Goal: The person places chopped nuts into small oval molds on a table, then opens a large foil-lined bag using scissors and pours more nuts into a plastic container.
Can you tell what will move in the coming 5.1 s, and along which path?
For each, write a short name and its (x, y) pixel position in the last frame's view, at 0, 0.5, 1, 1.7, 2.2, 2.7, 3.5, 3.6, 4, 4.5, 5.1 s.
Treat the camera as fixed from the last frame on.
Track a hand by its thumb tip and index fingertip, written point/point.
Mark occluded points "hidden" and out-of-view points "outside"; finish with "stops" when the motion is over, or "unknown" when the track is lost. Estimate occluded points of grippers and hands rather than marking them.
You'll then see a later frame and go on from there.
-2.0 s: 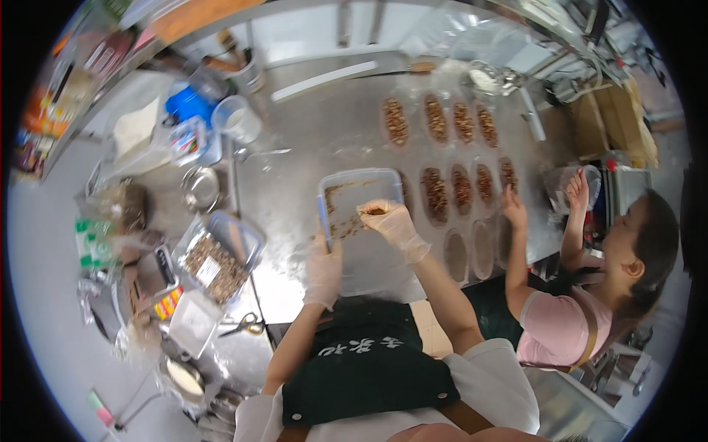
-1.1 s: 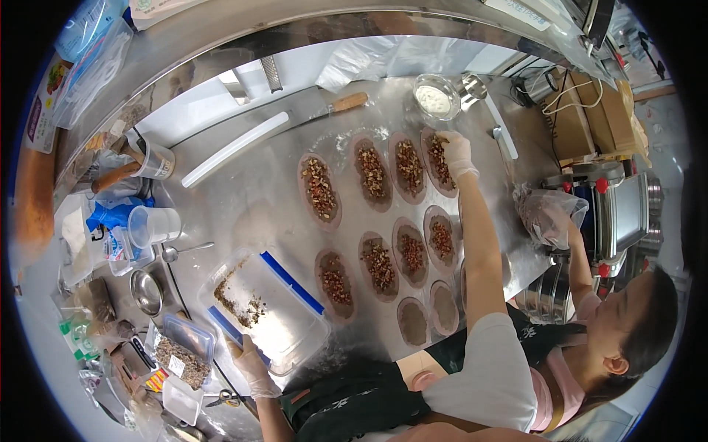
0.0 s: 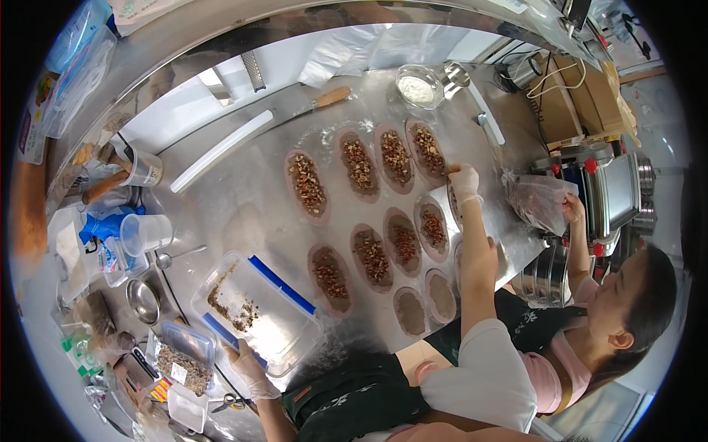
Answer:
clear plastic container with blue clips: (257, 312) (260, 309) (257, 312) (276, 305) (311, 314) (359, 381) (404, 441) outside (413, 430) (414, 403) (410, 397)
left hand: (241, 340)/(223, 333) (244, 336)/(227, 327) (241, 341)/(222, 333) (252, 330)/(234, 320) (280, 350)/(282, 340) (326, 400)/(328, 386) outside/(408, 440) outside/(410, 440) (431, 427)/(425, 427) (429, 395)/(424, 393) (425, 389)/(421, 390)
right hand: (455, 174)/(451, 169) (457, 168)/(454, 165) (426, 134)/(425, 128) (440, 139)/(438, 133) (401, 296)/(387, 254) (402, 419)/(405, 387) outside outside (440, 437)/(437, 429) (436, 409)/(429, 405) (430, 400)/(426, 398)

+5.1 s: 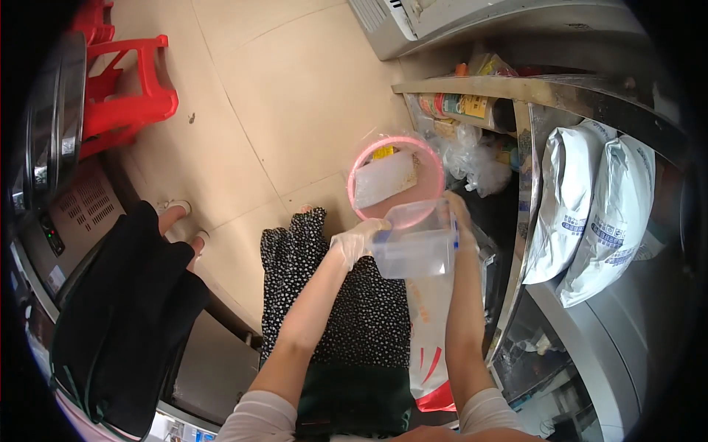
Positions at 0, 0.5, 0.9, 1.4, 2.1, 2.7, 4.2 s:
clear plastic container with blue clips: (414, 239) (406, 288) (316, 365) (233, 402) (199, 412) (201, 429) (201, 429)
yellow and black scissors: (268, 440) (268, 440) (268, 440) (268, 440) (268, 440) (268, 440) outside
left hand: (389, 224)/(394, 224) (373, 294)/(370, 261) (290, 388)/(273, 363) (247, 421)/(241, 409) (245, 435)/(248, 428) (247, 433)/(262, 431) outside
right hand: (451, 192)/(444, 193) (442, 270)/(445, 255) (397, 355)/(396, 306) (228, 424)/(228, 399) (191, 414)/(185, 409) (257, 432)/(257, 432) (214, 440)/(209, 434)

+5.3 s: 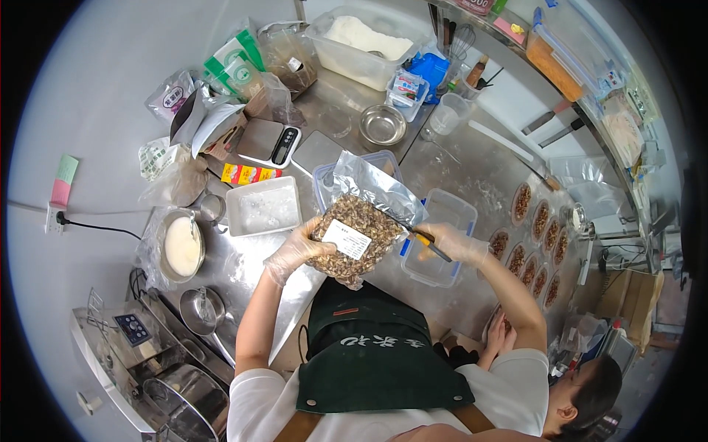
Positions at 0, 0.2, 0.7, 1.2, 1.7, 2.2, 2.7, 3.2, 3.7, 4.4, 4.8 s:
foil-lined nut bag with white label: (361, 224) (360, 223) (357, 223) (329, 216) (325, 210) (329, 212) (417, 265) (425, 267) (447, 256) (458, 237) (466, 240)
yellow and black scissors: (418, 234) (415, 232) (397, 218) (379, 187) (368, 175) (365, 170) (368, 160) stops
strip of foil packaging: hidden hidden hidden hidden hidden (396, 166) (393, 189) stops
left hand: (337, 250)/(336, 222) (336, 248)/(334, 220) (334, 248)/(335, 221) (315, 231)/(320, 207) (312, 229)/(320, 205) (312, 236)/(316, 209) (410, 261)/(405, 224) (437, 240)/(429, 238) (445, 240)/(445, 231) (440, 212)/(434, 211) (445, 213)/(452, 211)
right hand: (416, 260)/(414, 236) (413, 259)/(414, 240) (394, 240)/(390, 208) (388, 214)/(389, 203) (381, 198)/(379, 190) (372, 186)/(377, 179) (440, 267)/(433, 258) (436, 258)/(416, 249) (427, 252)/(416, 241) (432, 262)/(448, 248) (459, 260)/(464, 256)

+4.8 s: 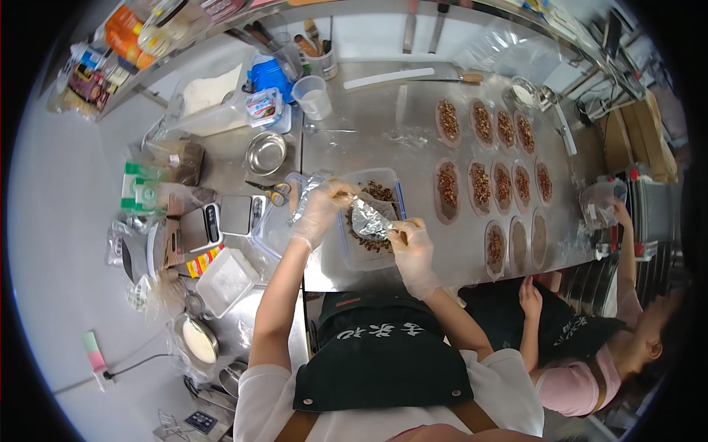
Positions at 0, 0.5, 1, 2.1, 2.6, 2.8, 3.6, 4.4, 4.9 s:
foil-lined nut bag with white label: (371, 218) (365, 217) (366, 234) (380, 262) (382, 254) (385, 257) (387, 249) (385, 262) (374, 249)
left hand: (349, 198)/(356, 191) (350, 175)/(351, 172) (323, 228)/(345, 227) (352, 272)/(363, 274) (354, 278)/(355, 265) (356, 285)/(357, 274) (353, 275)/(353, 266) (354, 274)/(358, 277) (328, 230)/(320, 224)
right hand: (390, 233)/(393, 226) (407, 235)/(408, 234) (407, 282)/(406, 275) (410, 262)/(407, 265) (418, 256)/(418, 265) (420, 255)/(419, 263) (421, 250)/(419, 259) (420, 263)/(419, 271) (407, 261)/(408, 269)

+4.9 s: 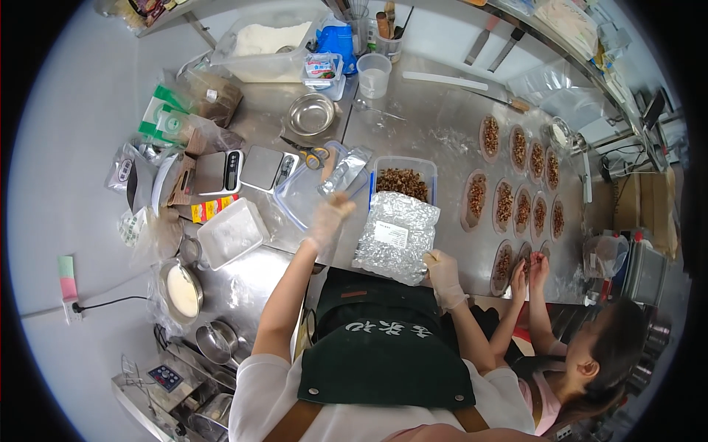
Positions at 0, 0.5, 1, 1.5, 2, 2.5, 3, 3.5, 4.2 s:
foil-lined nut bag with white label: (396, 238) (409, 235) (401, 213) (428, 303) (409, 393) (411, 427) (410, 401) stops
strip of foil packaging: (344, 171) (347, 168) (387, 224) (434, 302) hidden hidden hidden hidden hidden
left hand: (356, 207)/(346, 200) (343, 183)/(334, 181) (380, 236)/(370, 234) (404, 306)/(399, 297) (394, 340)/(407, 332) (392, 358)/(400, 355) (402, 371)/(408, 372) (398, 371)/(404, 373) (384, 334)/(383, 332)
right hand: (425, 257)/(423, 265) (434, 259)/(431, 266) (422, 244)/(422, 248) (434, 305)/(434, 297) (408, 402)/(407, 400) (406, 430)/(401, 428) (410, 392)/(410, 396) (405, 396)/(407, 401) (406, 383)/(409, 378)

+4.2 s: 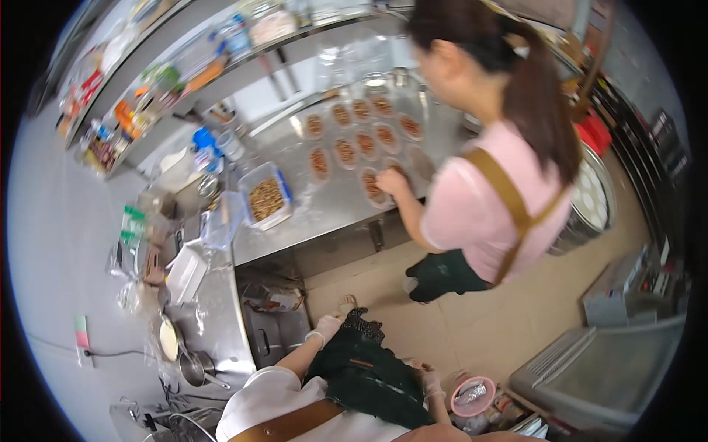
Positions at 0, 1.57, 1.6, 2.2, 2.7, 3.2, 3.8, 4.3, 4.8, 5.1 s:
clear plastic container with blue clips: (265, 196) (233, 164) (225, 161) (203, 166) (201, 159) (235, 163) (286, 204) stops
left hand: (342, 319)/(344, 319) (219, 199)/(212, 181) (212, 208)/(200, 179) (168, 246)/(187, 223) (172, 226)/(186, 212) (217, 182)/(216, 170) (270, 218)/(267, 210) stops
right hand: (417, 366)/(420, 362) (260, 160)/(262, 140) (253, 158)/(255, 136) (202, 165)/(206, 146) (200, 156)/(210, 137) (259, 156)/(265, 147) (289, 199)/(292, 186) (280, 207)/(285, 198) (279, 209)/(285, 207) (279, 192)/(276, 196)

